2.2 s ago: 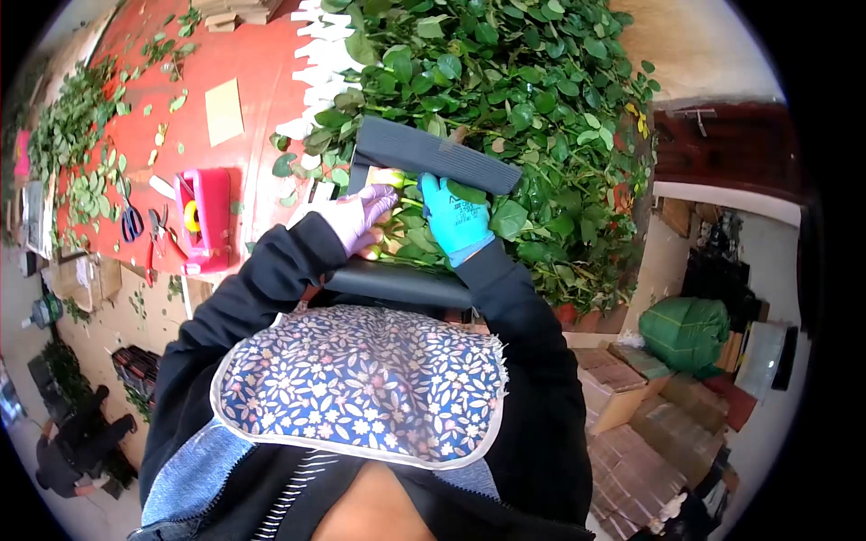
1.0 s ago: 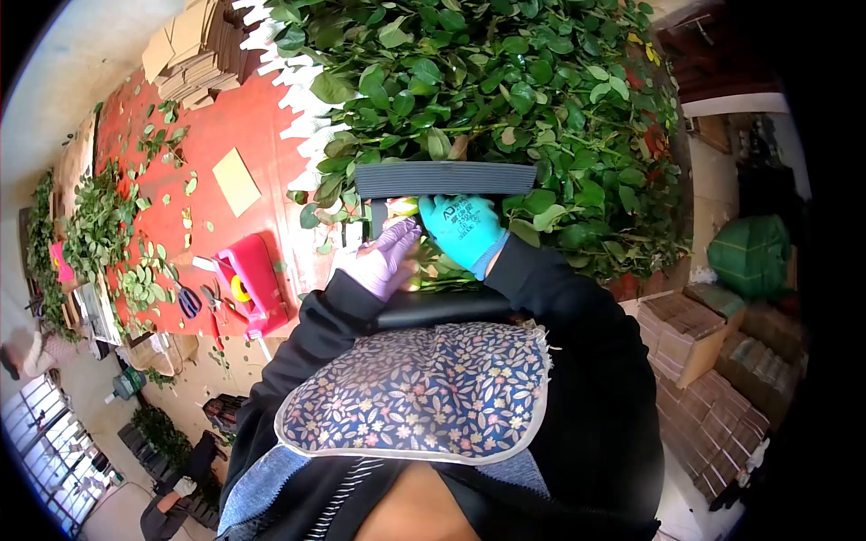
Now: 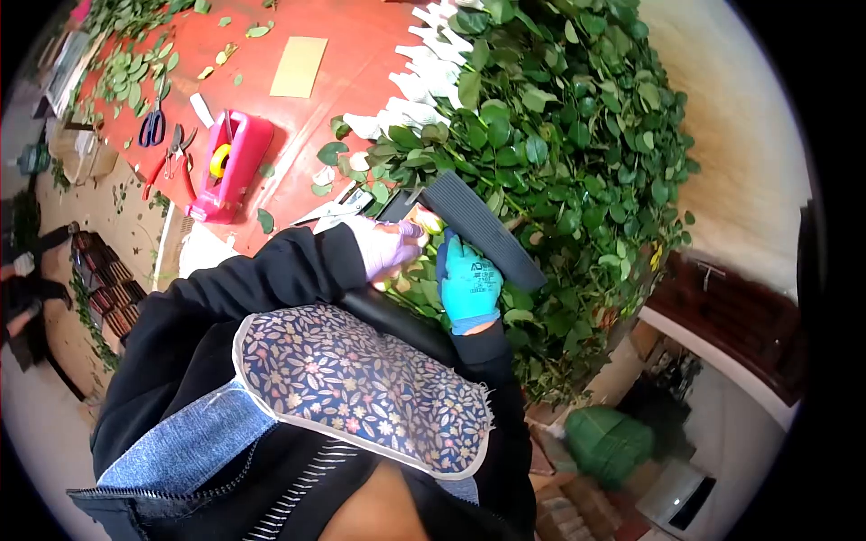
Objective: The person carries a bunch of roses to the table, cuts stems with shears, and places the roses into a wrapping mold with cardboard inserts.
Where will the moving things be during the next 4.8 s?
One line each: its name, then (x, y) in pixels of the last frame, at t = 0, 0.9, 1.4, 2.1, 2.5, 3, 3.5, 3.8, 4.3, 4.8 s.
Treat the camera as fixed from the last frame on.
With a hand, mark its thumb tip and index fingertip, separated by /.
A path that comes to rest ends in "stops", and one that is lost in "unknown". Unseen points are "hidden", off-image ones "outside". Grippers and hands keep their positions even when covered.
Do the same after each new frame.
black wrapping flap: (399, 323) (399, 323) (399, 323) (399, 323) (399, 323) (399, 323) (399, 323) (399, 323) (459, 284) (469, 249)
pink-yellow rose with leafy stem: (440, 230) (439, 226) (445, 225) (448, 221) (447, 221) (447, 222) (452, 227) (459, 233) hidden hidden
left hand: (397, 261)/(411, 254) (406, 243)/(431, 234) (348, 223)/(373, 228) (384, 233)/(393, 233) (383, 241)/(393, 243) (407, 216)/(427, 211) (418, 230)/(446, 223) (415, 221)/(441, 220) (403, 219)/(440, 218) (424, 275)/(442, 249)
right hand: (451, 261)/(456, 237) (439, 247)/(448, 230) (455, 243)/(457, 226) (452, 242)/(457, 227) (452, 242)/(454, 222) (453, 241)/(456, 223) (469, 261)/(470, 239) (460, 380)/(479, 351) (512, 330)/(526, 315) (554, 266)/(560, 259)

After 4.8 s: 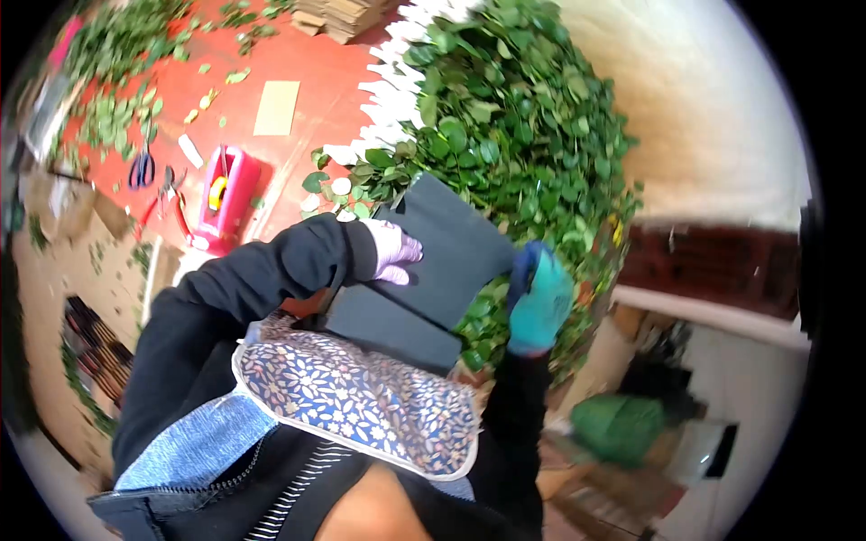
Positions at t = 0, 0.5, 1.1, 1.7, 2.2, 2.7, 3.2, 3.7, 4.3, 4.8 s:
black wrapping flap: (444, 253) (398, 264) (402, 270) (424, 293) stops
brown cardboard insert: (276, 108) (276, 108) (291, 83) (401, 263) (403, 268) (397, 264) (405, 267) (400, 265) (379, 295) (393, 285)
long rose stem with bronze-green leaves: hidden hidden hidden hidden hidden hidden hidden (510, 201) (521, 184) (582, 158)
left hand: (404, 283)/(419, 256) (330, 200)/(340, 200) (282, 81)/(284, 73) (396, 248)/(390, 239) (401, 254)/(389, 242) (373, 249)/(364, 238) (383, 276)/(408, 244) (412, 248)/(398, 251) (360, 302)/(382, 260) (372, 300)/(402, 264)
right hand: (528, 257)/(534, 250) (413, 273)/(422, 242) (412, 286)/(421, 247) (437, 288)/(431, 263) (411, 304)/(423, 269) (390, 297)/(410, 252) (392, 334)/(405, 285) (419, 349)/(424, 318) (529, 208)/(528, 195) (598, 197)/(598, 168)

